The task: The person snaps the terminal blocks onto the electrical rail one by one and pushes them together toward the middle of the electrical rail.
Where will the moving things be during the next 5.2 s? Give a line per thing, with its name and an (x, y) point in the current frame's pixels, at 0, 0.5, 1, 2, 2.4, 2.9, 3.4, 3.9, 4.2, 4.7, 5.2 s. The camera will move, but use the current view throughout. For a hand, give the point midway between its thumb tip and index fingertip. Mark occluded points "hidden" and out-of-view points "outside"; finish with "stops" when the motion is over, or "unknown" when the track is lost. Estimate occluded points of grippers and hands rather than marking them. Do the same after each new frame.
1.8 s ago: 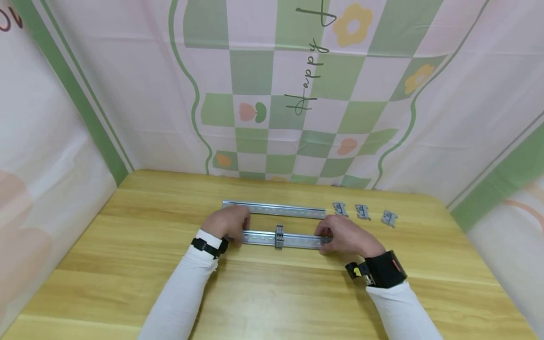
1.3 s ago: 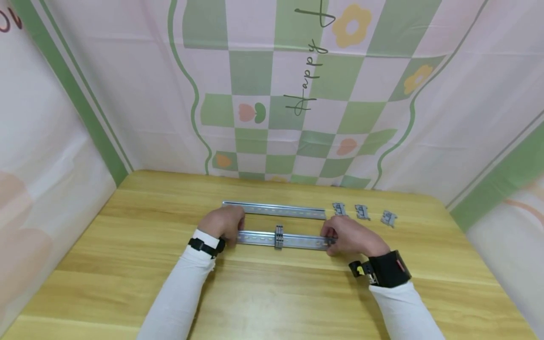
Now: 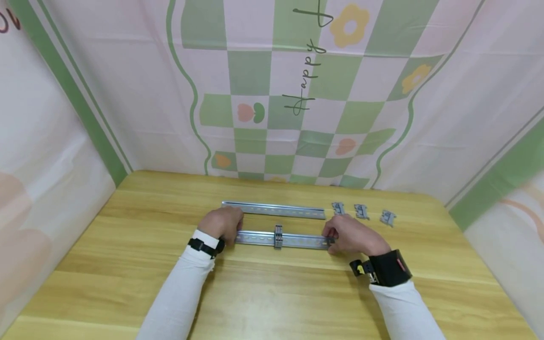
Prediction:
metal rail with grouped terminal blocks: (278, 240) (278, 240) (278, 236) (279, 228) (278, 224) (280, 213) (277, 202) (276, 196) stops
left hand: (243, 236) (243, 237) (244, 235) (245, 226) (244, 222) (244, 211) (245, 202) (247, 194) stops
right hand: (336, 245) (338, 245) (337, 243) (338, 235) (336, 231) (336, 219) (333, 207) (328, 203) stops

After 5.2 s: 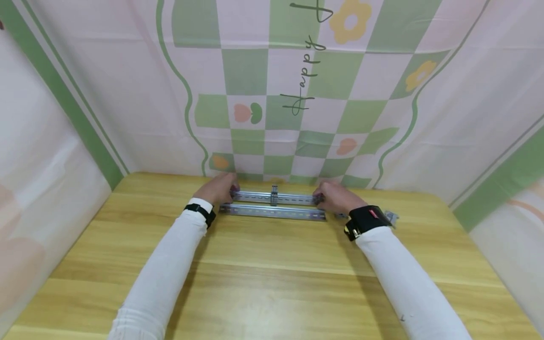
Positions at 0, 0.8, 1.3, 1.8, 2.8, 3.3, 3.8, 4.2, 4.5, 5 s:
left hand: (246, 197) (245, 199) (245, 198) (256, 200) (282, 211) (283, 208) (285, 209) (284, 209) (283, 210) (279, 210)
right hand: (327, 204) (326, 203) (327, 202) (323, 212) (322, 227) (340, 215) (349, 213) (356, 213) stops

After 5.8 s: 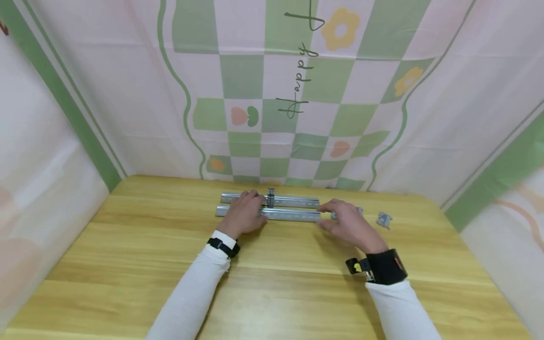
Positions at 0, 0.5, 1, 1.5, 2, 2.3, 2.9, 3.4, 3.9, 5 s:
left hand: (278, 210) (273, 200) (275, 199) (276, 201) (276, 202) (275, 202) (270, 201) (271, 207) (276, 211) (276, 217)
right hand: (329, 217) (298, 209) (289, 200) (286, 201) (286, 202) (286, 202) (293, 202) (313, 212) (323, 212) (333, 211)

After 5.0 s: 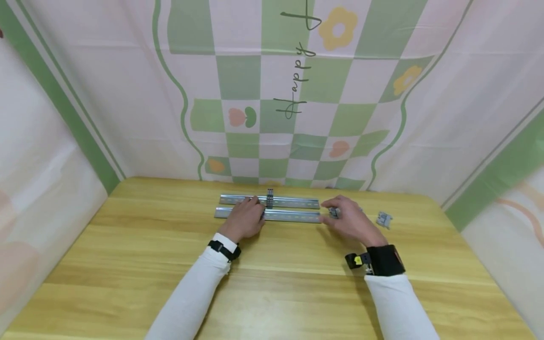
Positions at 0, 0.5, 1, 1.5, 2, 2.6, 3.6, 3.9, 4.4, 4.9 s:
slotted metal rail: (268, 215) (268, 216) (268, 220) (269, 228) (271, 236) stops
left hand: (275, 217) (274, 218) (272, 223) (273, 230) (273, 239) (271, 241) (273, 237) stops
right hand: (333, 212) (346, 211) (350, 211) (340, 211) (340, 212) (340, 213) (336, 214) (336, 214) (338, 214) (340, 214)

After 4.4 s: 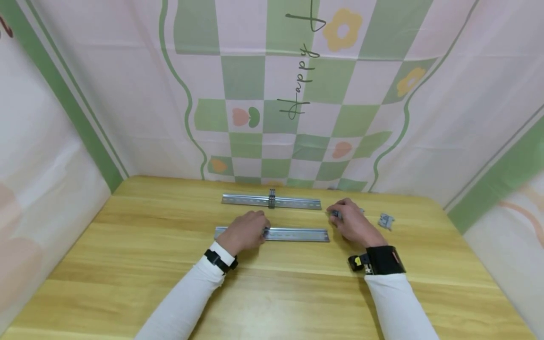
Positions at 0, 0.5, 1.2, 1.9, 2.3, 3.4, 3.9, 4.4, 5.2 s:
gray terminal block: (336, 214) (337, 215) (334, 214) (324, 213) (315, 214) (295, 220) (289, 224) (284, 228) (279, 227)
right hand: (340, 215) (342, 215) (338, 215) (332, 212) (324, 213) (304, 220) (299, 224) (295, 228) (290, 226)

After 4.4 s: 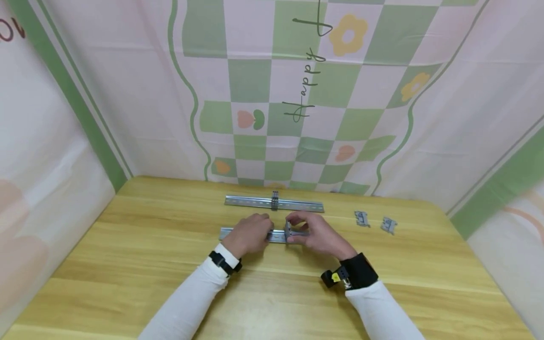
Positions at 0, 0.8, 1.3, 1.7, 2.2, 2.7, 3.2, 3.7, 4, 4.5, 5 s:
gray terminal block: (287, 230) (282, 229) (280, 225) (280, 225) (279, 225) (279, 226) (276, 229) stops
right hand: (298, 230) (294, 228) (290, 225) (290, 224) (289, 224) (289, 225) (286, 229) stops

